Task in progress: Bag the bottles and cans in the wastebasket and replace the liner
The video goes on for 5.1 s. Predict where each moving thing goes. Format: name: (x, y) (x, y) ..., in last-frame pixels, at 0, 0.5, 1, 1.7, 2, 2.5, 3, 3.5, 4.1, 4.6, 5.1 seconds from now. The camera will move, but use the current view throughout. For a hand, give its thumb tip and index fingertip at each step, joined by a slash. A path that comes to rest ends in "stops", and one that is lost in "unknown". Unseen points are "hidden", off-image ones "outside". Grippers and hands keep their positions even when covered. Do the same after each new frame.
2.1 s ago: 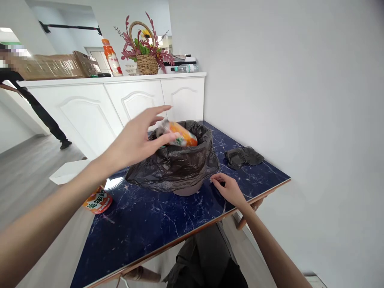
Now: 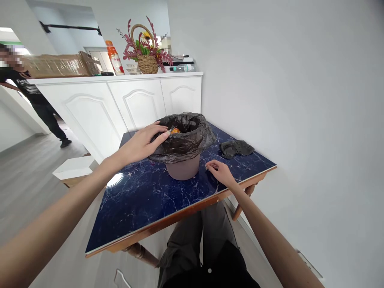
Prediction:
black trash bag with rubbish: (183, 138) (183, 138) (183, 138) (173, 134) (173, 135) (173, 121) (170, 126) (165, 118) (165, 119) (164, 117) (170, 118)
left hand: (169, 133)/(172, 131) (165, 132)/(168, 129) (140, 159)/(142, 169) (144, 157)/(148, 164) (150, 129)/(149, 137) (125, 112)/(112, 111) unknown
right hand: (208, 166)/(206, 167) (207, 165)/(206, 167) (205, 165)/(204, 167) (207, 157)/(205, 161) (203, 124)/(202, 130) (222, 102)/(229, 106) (209, 86)/(217, 99) (192, 96)/(191, 105) (151, 119)/(158, 120) (152, 107)/(162, 117) (194, 74)/(186, 87)

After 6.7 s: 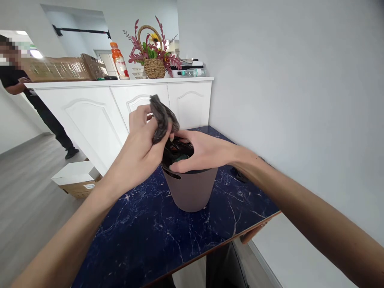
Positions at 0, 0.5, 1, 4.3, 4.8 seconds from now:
black trash bag with rubbish: (174, 146) (185, 147) (189, 145) (209, 134) (200, 135)
left hand: (171, 129)/(172, 137) (184, 150)/(150, 114) (183, 149)/(173, 137) unknown

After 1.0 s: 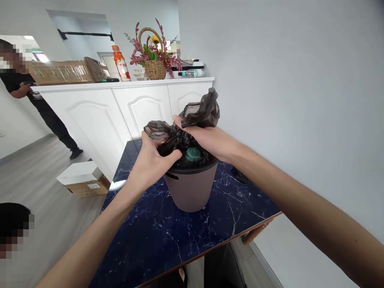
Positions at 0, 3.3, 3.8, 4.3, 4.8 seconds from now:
black trash bag with rubbish: (186, 146) (206, 135) (197, 136) (195, 138) (193, 141)
right hand: (172, 127)/(172, 130) (208, 120)/(202, 118) (203, 123)/(205, 118) (197, 113)/(194, 109) (210, 126)/(198, 130)

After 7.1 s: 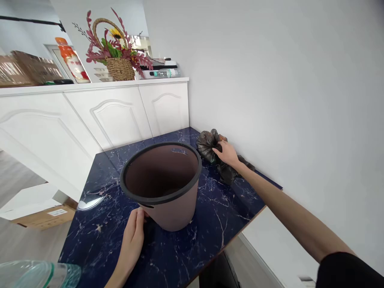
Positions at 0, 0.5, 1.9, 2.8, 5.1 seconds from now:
black trash bag with rubbish: (210, 145) (221, 151) stops
empty black bin liner: (232, 172) (235, 170) (229, 266) outside (105, 154)
left hand: (142, 209)/(146, 220) (142, 210)/(146, 219) (198, 242)/(181, 268) (263, 256)/(246, 257) unknown
right hand: (215, 148)/(217, 143) (226, 183)/(229, 179) (240, 206)/(236, 208) (283, 196)/(275, 206) (164, 149)/(146, 136)

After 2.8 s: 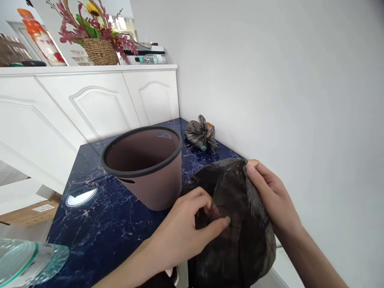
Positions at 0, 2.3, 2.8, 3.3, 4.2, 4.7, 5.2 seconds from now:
empty black bin liner: (233, 224) (71, 122) (119, 156) (115, 161) (137, 163) (145, 171) (145, 168)
right hand: (245, 165)/(242, 177) (134, 123)/(118, 112) (155, 166)/(153, 165) (136, 152)/(138, 154) (154, 130)/(160, 130) (181, 174)/(165, 133) (189, 151)/(178, 148)

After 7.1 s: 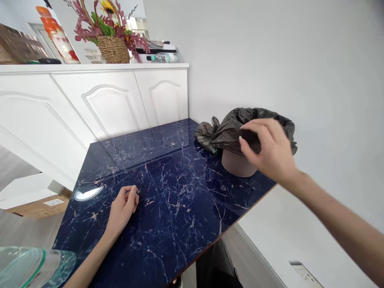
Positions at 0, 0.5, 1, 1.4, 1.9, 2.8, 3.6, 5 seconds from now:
left hand: (139, 186)/(138, 193) (148, 182)/(146, 188) (151, 185)/(150, 191) (155, 190)/(153, 195) (155, 190)/(154, 194) stops
right hand: (242, 141)/(241, 129) (188, 161)/(186, 159) (189, 166)/(186, 163) (189, 166)/(186, 164) (190, 166)/(186, 163) (191, 166)/(188, 162) (199, 159)/(197, 151) (200, 158)/(203, 145)

